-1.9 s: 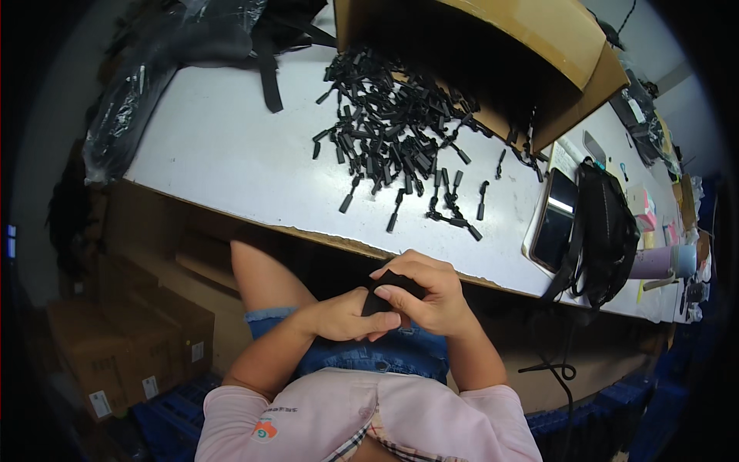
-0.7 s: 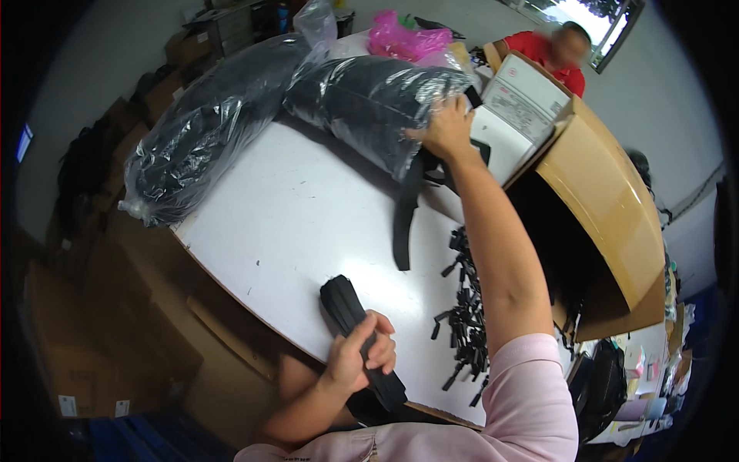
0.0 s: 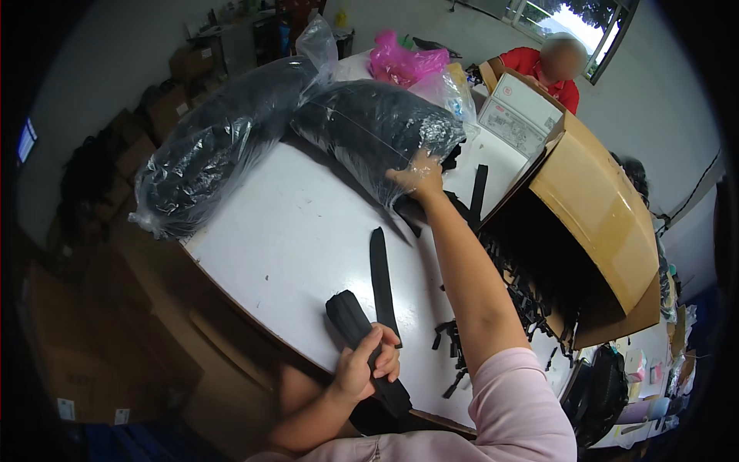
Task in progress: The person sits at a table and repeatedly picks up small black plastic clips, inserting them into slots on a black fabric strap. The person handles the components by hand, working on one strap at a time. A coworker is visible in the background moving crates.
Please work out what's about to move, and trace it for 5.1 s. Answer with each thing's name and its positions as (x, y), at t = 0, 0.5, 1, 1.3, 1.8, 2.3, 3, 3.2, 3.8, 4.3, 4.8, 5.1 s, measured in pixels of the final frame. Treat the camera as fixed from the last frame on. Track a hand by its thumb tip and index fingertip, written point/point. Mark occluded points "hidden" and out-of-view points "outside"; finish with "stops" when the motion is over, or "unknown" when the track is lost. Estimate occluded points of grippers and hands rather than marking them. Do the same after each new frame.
bundle of black fabric straps: (366, 350) (366, 345) (368, 333) (366, 338) (347, 361) (403, 365) (355, 424) (341, 416) (397, 409) (435, 418) (443, 411) (468, 431)
open clear plastic bag of black straps: (379, 133) (377, 145) (383, 154) stops
single black fabric strap: (382, 283) (382, 283) (382, 283) (382, 283) (382, 283) (382, 283) (382, 283) (346, 306) (391, 372) (446, 400) (453, 390) hidden
left hand: (372, 328)/(393, 340) (372, 317)/(386, 301) (368, 299)/(386, 290) (365, 299)/(386, 296) (343, 336)/(360, 336) (430, 355)/(427, 360) (369, 409)/(377, 402) (348, 396)/(355, 388) (424, 401)/(418, 377) (454, 430)/(458, 408) (462, 424)/(460, 411) (467, 448)/(466, 439)
right hand: (390, 176)/(423, 156) (417, 200)/(436, 163) (449, 292)/(475, 236) (482, 315)/(498, 295) (393, 337)/(428, 301) (425, 405)/(437, 379) (372, 343)/(386, 317) (379, 338)/(381, 327) (428, 428)/(424, 416) (440, 444)/(442, 429) (452, 443)/(462, 428) (529, 415)/(516, 400)

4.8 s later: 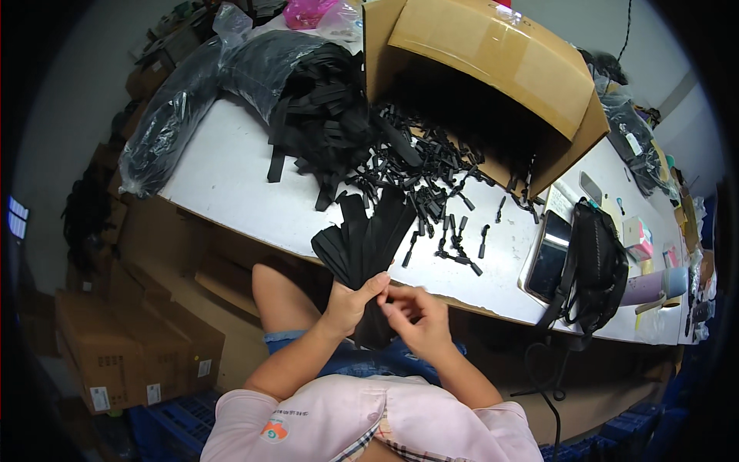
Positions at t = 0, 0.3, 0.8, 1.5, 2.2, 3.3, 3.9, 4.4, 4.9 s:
bundle of black fabric straps: (363, 263) (387, 280) (359, 260) (382, 280) (369, 273) (357, 276) (355, 257) (392, 295) (383, 306)
left hand: (387, 277)/(387, 265) (400, 308)/(402, 300) (382, 276)/(390, 271) (399, 288)/(389, 262) (378, 271)/(395, 272) (364, 265)/(369, 261) (329, 239)/(346, 252) (398, 309)/(404, 305) (394, 310)/(401, 298)
right hand: (390, 307)/(397, 288) (454, 254)/(437, 239) (520, 256)/(515, 240) (406, 272)/(419, 248) (399, 288)/(400, 267) (400, 280)/(401, 268) (382, 317)/(380, 305) (415, 269)/(464, 229) (395, 313)/(422, 253)

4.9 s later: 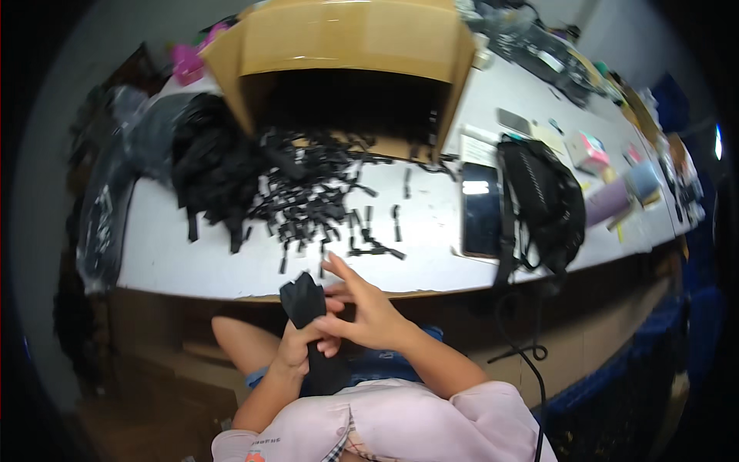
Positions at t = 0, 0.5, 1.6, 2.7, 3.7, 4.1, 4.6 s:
bundle of black fabric straps: (314, 323) (251, 301) (295, 313) (306, 304) (300, 312) (290, 316) (297, 310)
small black plastic clip: hidden hidden hidden (342, 267) (330, 303) (330, 301) (334, 310)
left hand: (324, 324)/(330, 310) (273, 295)/(284, 293) (329, 324)/(327, 313) (335, 308)/(333, 299) (330, 315)/(324, 302) (323, 313)/(319, 301) (328, 317)/(329, 303)
right hand: (321, 328)/(329, 261) (333, 301)/(336, 266) (331, 316)/(333, 321) (356, 276)/(351, 271) (340, 310)/(336, 301) (335, 312)/(337, 307) (339, 311)/(343, 309)

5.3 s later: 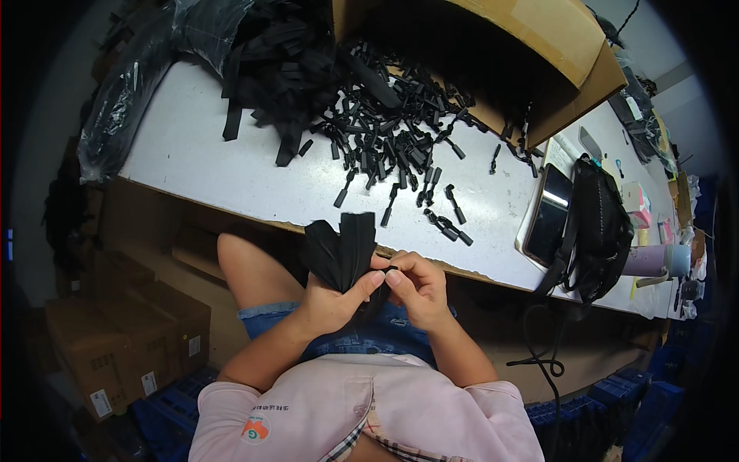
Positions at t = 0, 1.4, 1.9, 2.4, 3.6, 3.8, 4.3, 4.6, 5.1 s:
small black plastic clip: (441, 225) (441, 225) (441, 225) (441, 225) (391, 251) (386, 251) (391, 257) (393, 267) (390, 268)
left hand: (377, 275)/(380, 260) (379, 283)/(380, 277) (381, 274)/(380, 262) (380, 266)/(378, 258) (386, 263)/(382, 255) (382, 264)/(379, 254) (381, 266)/(384, 251) stops
right hand: (390, 276)/(388, 276) (390, 274)/(397, 239) (396, 271)/(395, 271) (412, 237)/(418, 227) (401, 265)/(401, 254) (397, 264)/(397, 254) (393, 267)/(395, 263) (397, 268)/(399, 269) (392, 272)/(393, 269)

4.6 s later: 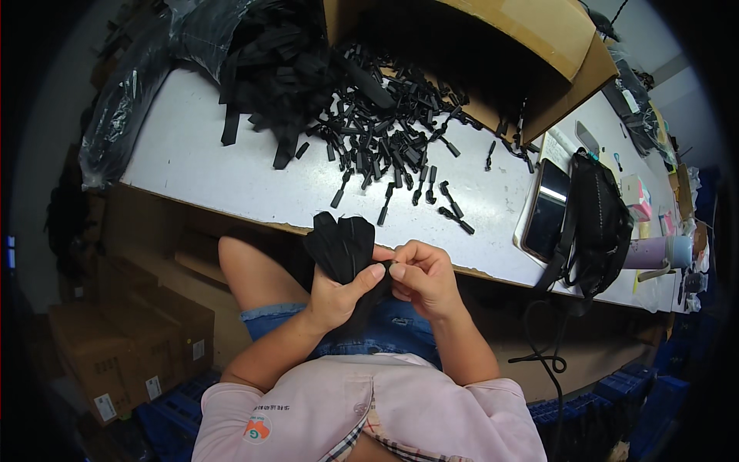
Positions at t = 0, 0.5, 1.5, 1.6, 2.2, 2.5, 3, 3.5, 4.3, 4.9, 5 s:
bundle of black fabric straps: (345, 256) (345, 260) (347, 271) (347, 268) (342, 268) (339, 249) (344, 257) (353, 288) (361, 257) (349, 262) (348, 264)
small black plastic clip: (457, 221) (457, 221) (457, 221) (457, 221) (457, 221) (457, 221) (457, 221) (457, 221) (399, 257) (392, 249) (392, 247)
left hand: (379, 268)/(385, 252) (378, 270)/(382, 253) (382, 281)/(378, 269) (381, 280)/(375, 270) (379, 283)/(378, 277) (364, 260)/(364, 259) (376, 279)/(376, 264) (389, 283)/(387, 269) (393, 270)/(393, 264) (388, 268)/(384, 247) (386, 268)/(382, 246)
right hand: (394, 266)/(396, 267) (389, 270)/(390, 267) (389, 279)/(393, 268) (388, 278)/(394, 268) (389, 282)/(393, 273) (372, 296)/(378, 278) (383, 273)/(386, 268) (400, 268)/(398, 269) (411, 266)/(406, 254) (400, 265)/(398, 253) (398, 265)/(399, 254)

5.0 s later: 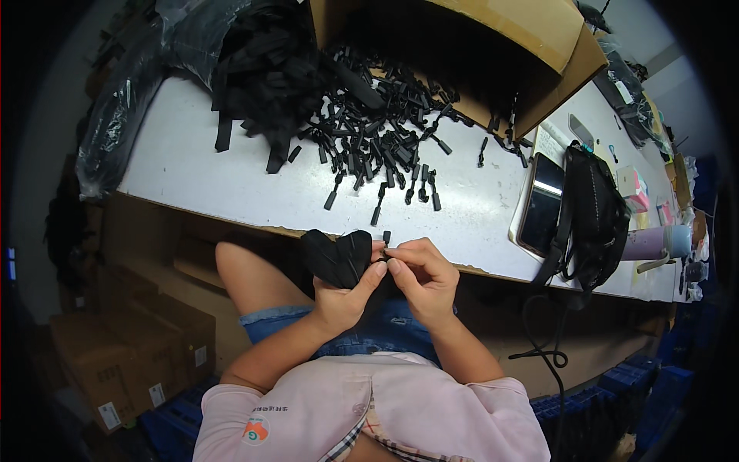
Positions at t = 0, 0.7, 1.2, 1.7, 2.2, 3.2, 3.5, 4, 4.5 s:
small black plastic clip: (386, 246) (387, 266) (386, 267) hidden hidden hidden hidden hidden hidden
small black plastic clip: (424, 182) (424, 182) (424, 182) (424, 182) (424, 182) (419, 196) (392, 243) (382, 253) (383, 264)
left hand: (381, 267)/(376, 246) (378, 270)/(382, 259) (376, 275)/(378, 271) (364, 263)/(365, 258) (376, 288)/(377, 276) (376, 260)/(375, 253) (386, 268)/(383, 263) (376, 266)/(377, 250) (378, 266)/(380, 254)
right hand: (393, 264)/(393, 253) (393, 271)/(393, 271) (386, 280)/(389, 273) (368, 300)/(376, 279) (375, 273)/(378, 266) (422, 216)/(425, 212) (396, 265)/(397, 257) (387, 268)/(390, 263) (391, 268)/(392, 269)

